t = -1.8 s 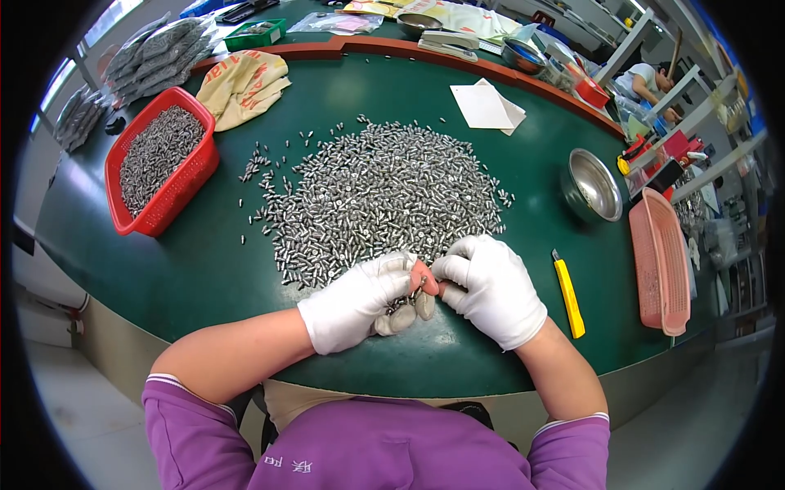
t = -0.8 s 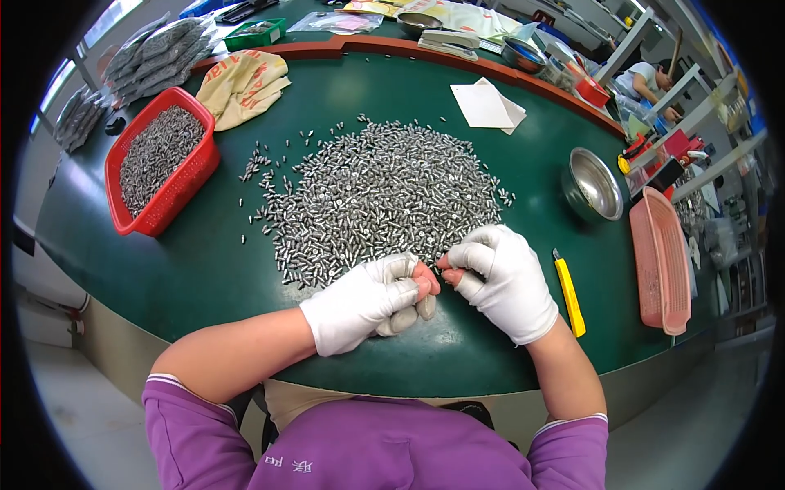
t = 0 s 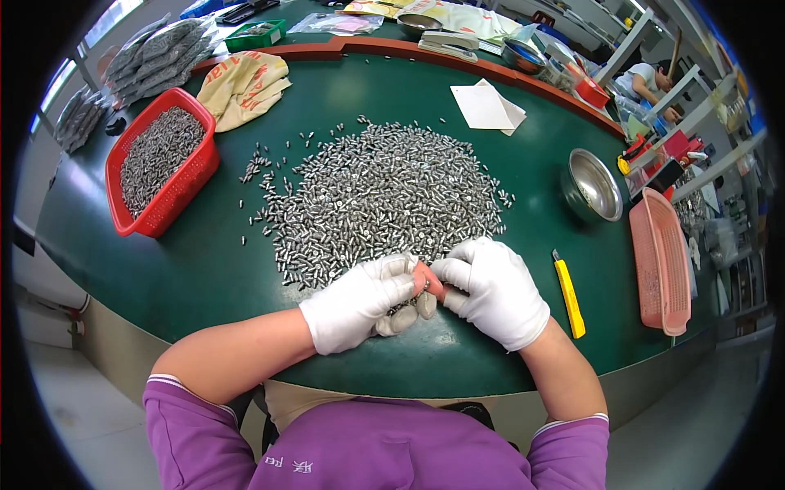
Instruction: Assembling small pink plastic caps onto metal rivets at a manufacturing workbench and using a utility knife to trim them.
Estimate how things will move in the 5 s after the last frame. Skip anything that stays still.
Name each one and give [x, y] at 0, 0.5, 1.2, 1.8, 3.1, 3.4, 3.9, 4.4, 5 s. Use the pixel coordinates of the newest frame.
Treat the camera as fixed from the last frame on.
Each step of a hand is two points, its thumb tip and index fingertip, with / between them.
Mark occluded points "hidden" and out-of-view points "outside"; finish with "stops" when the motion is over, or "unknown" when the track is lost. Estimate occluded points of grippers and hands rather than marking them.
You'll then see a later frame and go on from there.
handful of small silver metal rivets: [399, 306] [391, 301] [395, 303] [406, 280] [403, 276] [391, 297] [404, 280] [393, 301] [405, 283]
left hand: [425, 273]/[434, 288] [420, 272]/[427, 273] [424, 272]/[426, 285] [431, 288]/[432, 284] [427, 286]/[425, 283] [418, 271]/[420, 267] [430, 290]/[434, 282] [420, 269]/[426, 279] [432, 291]/[429, 288]

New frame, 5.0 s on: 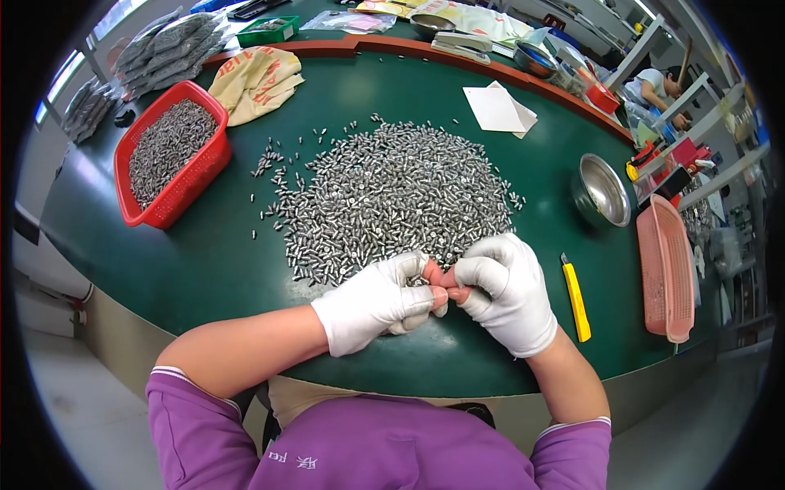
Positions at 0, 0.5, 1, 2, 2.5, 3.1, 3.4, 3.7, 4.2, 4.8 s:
handful of small silver metal rivets: [416, 282] [405, 305] [404, 293] [417, 281] [416, 285] [416, 291] [421, 305] [419, 301] [420, 296] [416, 285]
left hand: [443, 291]/[439, 288] [437, 273]/[441, 283] [427, 262]/[442, 266] [441, 289]/[444, 282] [440, 278]/[444, 283] [445, 306]/[444, 299] [448, 323]/[444, 315] [443, 321]/[443, 320] [439, 315]/[448, 304] [440, 295]/[451, 284]
right hand: [451, 292]/[456, 278] [461, 272]/[461, 262] [454, 279]/[454, 270] [447, 290]/[450, 274] [475, 262]/[480, 253] [454, 293]/[442, 281] [446, 305]/[444, 291] [439, 298]/[436, 289] [525, 226]/[519, 215] [503, 233]/[501, 220]

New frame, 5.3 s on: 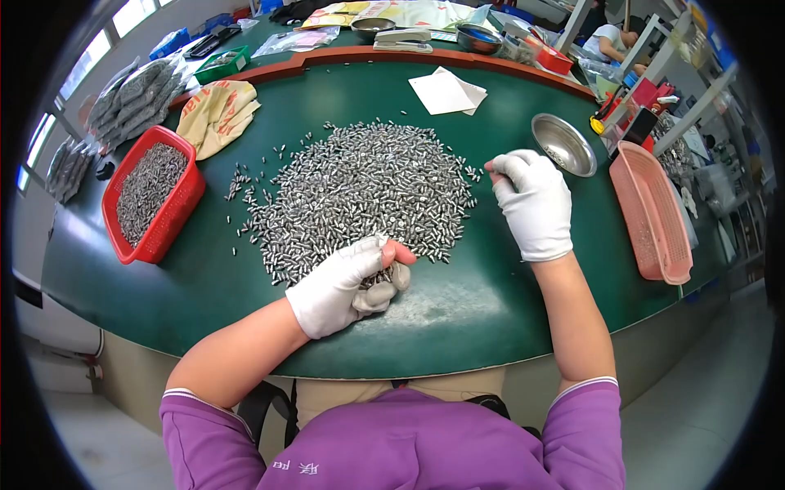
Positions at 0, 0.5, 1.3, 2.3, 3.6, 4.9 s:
handful of small silver metal rivets: [375, 279] [375, 282] [384, 264] [378, 287] [371, 290] [369, 290]
left hand: [389, 245]/[408, 261] [392, 255]/[403, 268] [409, 273]/[410, 266] [397, 259]/[408, 268] [389, 257]/[403, 268] [387, 264]/[401, 268]
right hand: [488, 176]/[496, 163] [450, 265]/[453, 256] [416, 268]/[419, 255] [437, 262]/[440, 255] [418, 269]/[420, 257] [428, 266]/[427, 254]

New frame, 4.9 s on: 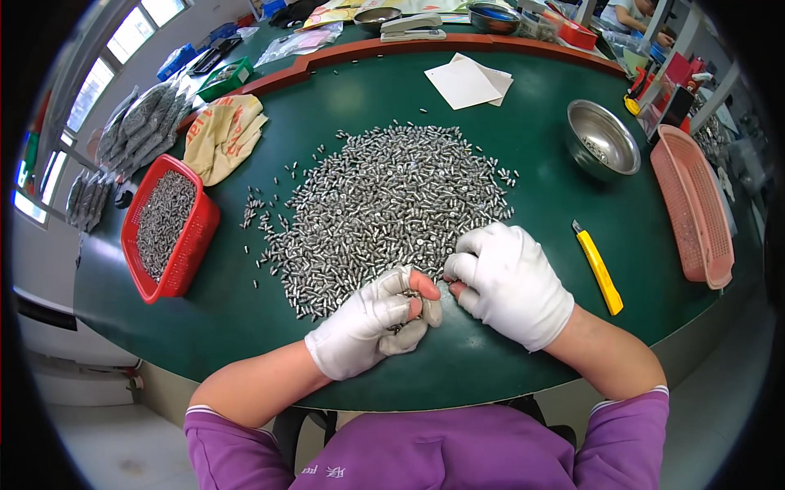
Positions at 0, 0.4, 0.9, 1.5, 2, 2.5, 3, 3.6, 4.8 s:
handful of small silver metal rivets: [397, 326] [406, 297] [399, 321] [405, 297] [403, 319] [399, 322] [399, 323] [399, 324] [406, 294]
right hand: [462, 287]/[460, 274] [445, 303]/[446, 283] [456, 286]/[458, 273] [444, 305]/[448, 282] [446, 294]/[450, 283] [451, 289]/[454, 276] [448, 285]/[447, 270] [445, 285]/[451, 271] [447, 292]/[448, 277]

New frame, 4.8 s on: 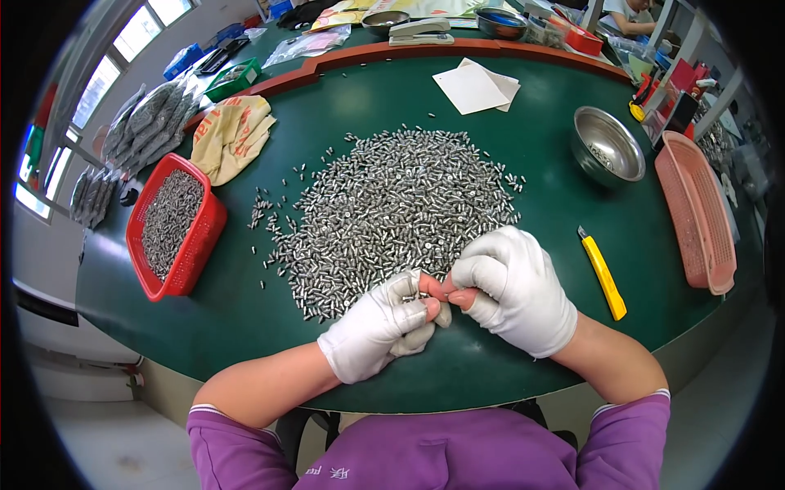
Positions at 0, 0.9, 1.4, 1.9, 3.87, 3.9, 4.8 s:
handful of small silver metal rivets: [415, 298] [407, 327] [408, 328] [410, 323] [412, 295] [412, 295] [409, 320]
left hand: [433, 301]/[445, 294] [424, 294]/[442, 296] [431, 297]/[439, 303] [422, 288]/[437, 302] [431, 300]/[431, 298] [431, 300]/[430, 299] [419, 295]/[429, 296]
right hand: [455, 296]/[457, 282] [458, 289]/[463, 276] [468, 279]/[469, 265] [465, 284]/[473, 277] [467, 277]/[471, 265] [467, 277]/[471, 266] [477, 273]/[481, 262]

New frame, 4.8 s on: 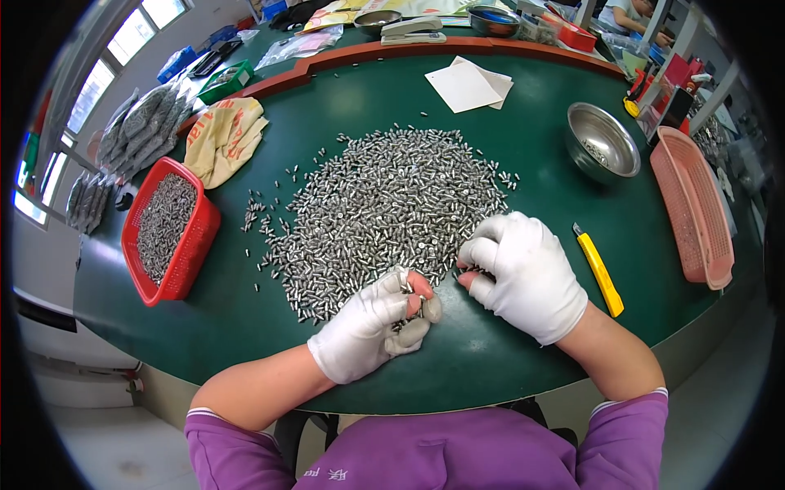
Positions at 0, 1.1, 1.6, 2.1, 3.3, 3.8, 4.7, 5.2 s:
handful of small silver metal rivets: [404, 321] [410, 297] [406, 326] [408, 299] [413, 295] [406, 326] [411, 297] [408, 321]
left hand: [413, 295]/[424, 296] [431, 300]/[433, 301] [423, 297]/[437, 304] [430, 303]/[433, 302] [429, 301]/[437, 296] [425, 291]/[433, 301] [429, 301]/[435, 294] [416, 289]/[436, 297]
right hand: [471, 272]/[476, 261] [454, 291]/[448, 277] [456, 286]/[458, 277] [449, 303]/[447, 284] [446, 302]/[450, 286] [452, 292]/[450, 279] [448, 301]/[447, 287] [452, 287]/[456, 277]

